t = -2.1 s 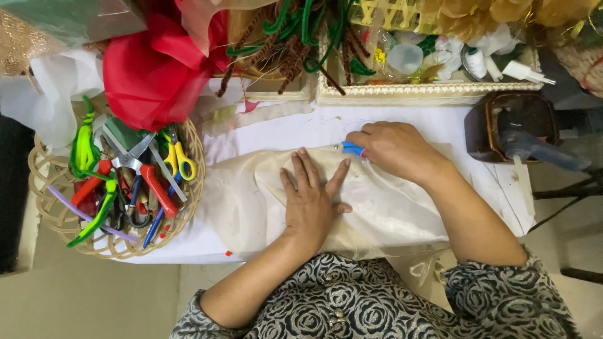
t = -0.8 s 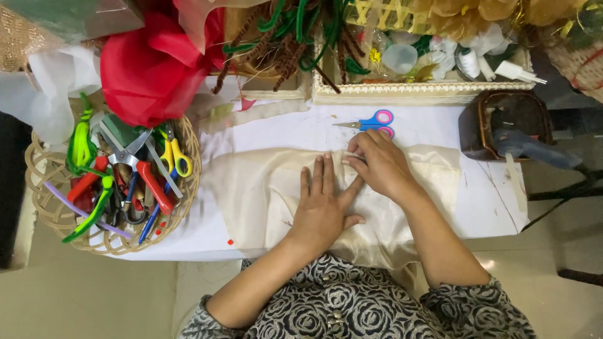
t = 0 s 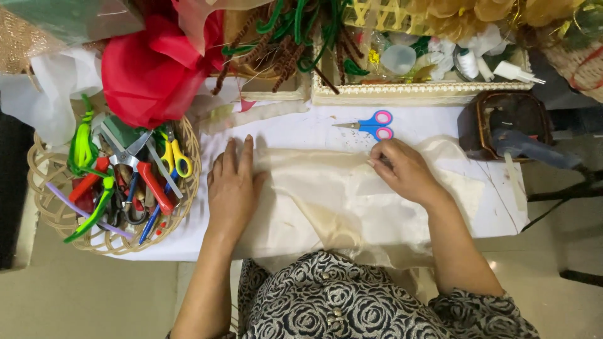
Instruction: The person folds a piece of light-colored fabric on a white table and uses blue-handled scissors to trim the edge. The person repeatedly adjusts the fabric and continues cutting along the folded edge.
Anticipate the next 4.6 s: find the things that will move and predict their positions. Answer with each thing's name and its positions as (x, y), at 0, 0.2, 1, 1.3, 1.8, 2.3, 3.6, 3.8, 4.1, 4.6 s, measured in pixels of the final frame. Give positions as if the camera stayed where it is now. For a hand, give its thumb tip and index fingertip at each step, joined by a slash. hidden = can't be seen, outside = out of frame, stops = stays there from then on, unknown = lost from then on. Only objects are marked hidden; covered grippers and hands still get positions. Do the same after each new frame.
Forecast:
left hand: (262, 178)/(247, 138) (261, 180)/(253, 160) (246, 154)/(249, 155) (242, 152)/(245, 144) (253, 157)/(254, 140) (238, 151)/(240, 140) (228, 148)/(227, 135) (233, 149)/(230, 132) (232, 149)/(228, 131) (239, 151)/(237, 136)
right hand: (374, 163)/(376, 159) (385, 162)/(386, 155) (408, 159)/(404, 153) (402, 157)/(402, 149) (413, 154)/(412, 148) (400, 161)/(399, 154) (392, 164)/(379, 147) (396, 167)/(363, 150) stops

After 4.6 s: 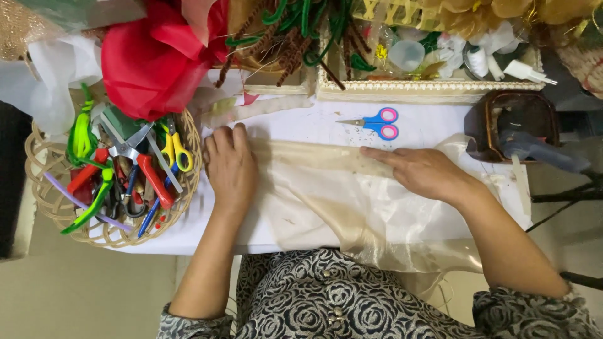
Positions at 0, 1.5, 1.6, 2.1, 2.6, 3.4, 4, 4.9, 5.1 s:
sheer cream fabric: (342, 198) (343, 199) (342, 197) (339, 203) (352, 201) (341, 197) (302, 254) (331, 198) (333, 199)
left hand: (241, 147)/(238, 131) (256, 148)/(252, 146) (256, 149)/(252, 146) (246, 162)/(250, 143) (247, 166)/(261, 164) (231, 154)/(235, 142) (172, 211)/(182, 207) (235, 139)/(232, 141) (237, 135)/(233, 138)
right hand: (398, 165)/(362, 150) (395, 165)/(397, 164) (396, 161)/(392, 157) (400, 163)/(392, 146) (412, 156)/(415, 157) (404, 157)/(400, 153) (365, 242)/(358, 244) (379, 158)/(374, 149) (382, 161)/(381, 146)

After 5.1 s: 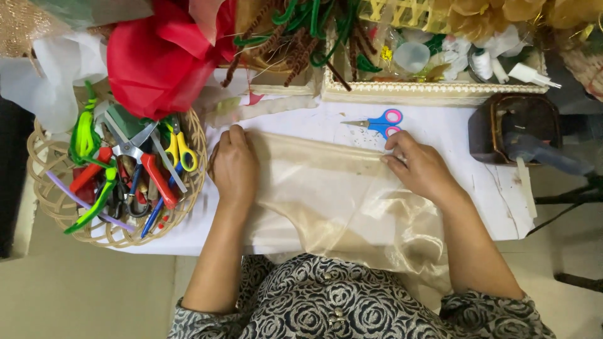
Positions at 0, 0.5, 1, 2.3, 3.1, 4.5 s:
sheer cream fabric: (339, 201) (343, 201) (347, 203) (352, 205) stops
left hand: (244, 135)/(240, 139) (247, 135)/(241, 139) (252, 135)/(254, 135) (278, 139)/(263, 134) (288, 148)/(286, 142) (348, 205)/(349, 150)
right hand: (389, 163)/(388, 148) (389, 160)/(388, 146) (394, 161)/(360, 150) (391, 168)/(360, 159) stops

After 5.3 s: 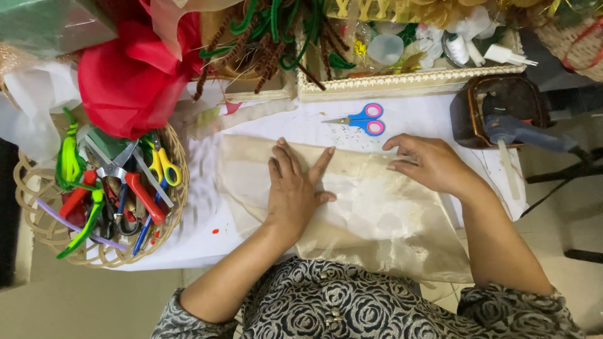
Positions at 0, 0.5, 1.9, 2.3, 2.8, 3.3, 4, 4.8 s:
small blue and pink scissors: (357, 120) (357, 120) (357, 120) (357, 120) (357, 120) (357, 120) (358, 119) (397, 133)
right hand: (393, 168)/(387, 148) (384, 166)/(381, 153) (381, 170)/(378, 157) (390, 167)/(391, 151) (413, 178)/(409, 163) (417, 150)/(414, 143) (373, 123)/(364, 110) (411, 143)/(401, 121)

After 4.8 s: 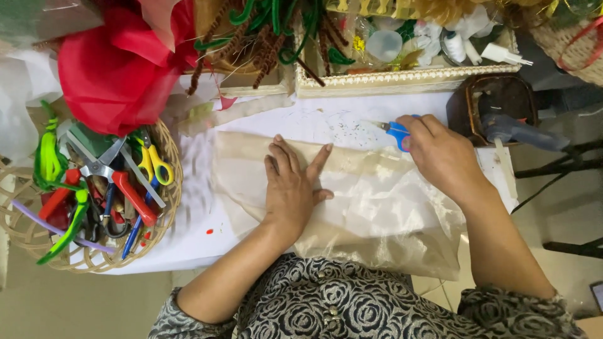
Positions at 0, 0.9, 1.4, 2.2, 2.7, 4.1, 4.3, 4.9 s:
small blue and pink scissors: (397, 131) (404, 152) (403, 151) (386, 152) (383, 153) (413, 157) (405, 156) (412, 160)
right hand: (410, 141)/(400, 118) (414, 168)/(407, 143) (415, 168)/(407, 141) (399, 167)/(390, 143) (398, 167)/(387, 146) (422, 176)/(415, 148) (417, 174)/(409, 146) (420, 179)/(416, 152)

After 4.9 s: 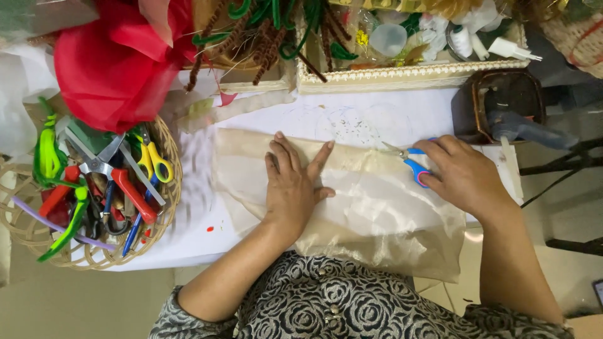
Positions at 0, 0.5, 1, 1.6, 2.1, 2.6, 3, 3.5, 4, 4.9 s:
small blue and pink scissors: (414, 157) (424, 159) (433, 149) (445, 156) (445, 161) (491, 205) (400, 216) (409, 141) (402, 145) (412, 146)
right hand: (421, 177)/(418, 149) (433, 179)/(431, 153) (441, 169)/(441, 140) (452, 175)/(449, 146) (452, 181)/(449, 152) (498, 221)/(497, 201) (411, 229)/(391, 203) (421, 156)/(410, 132) (414, 158)/(401, 136) (427, 159)/(411, 135)

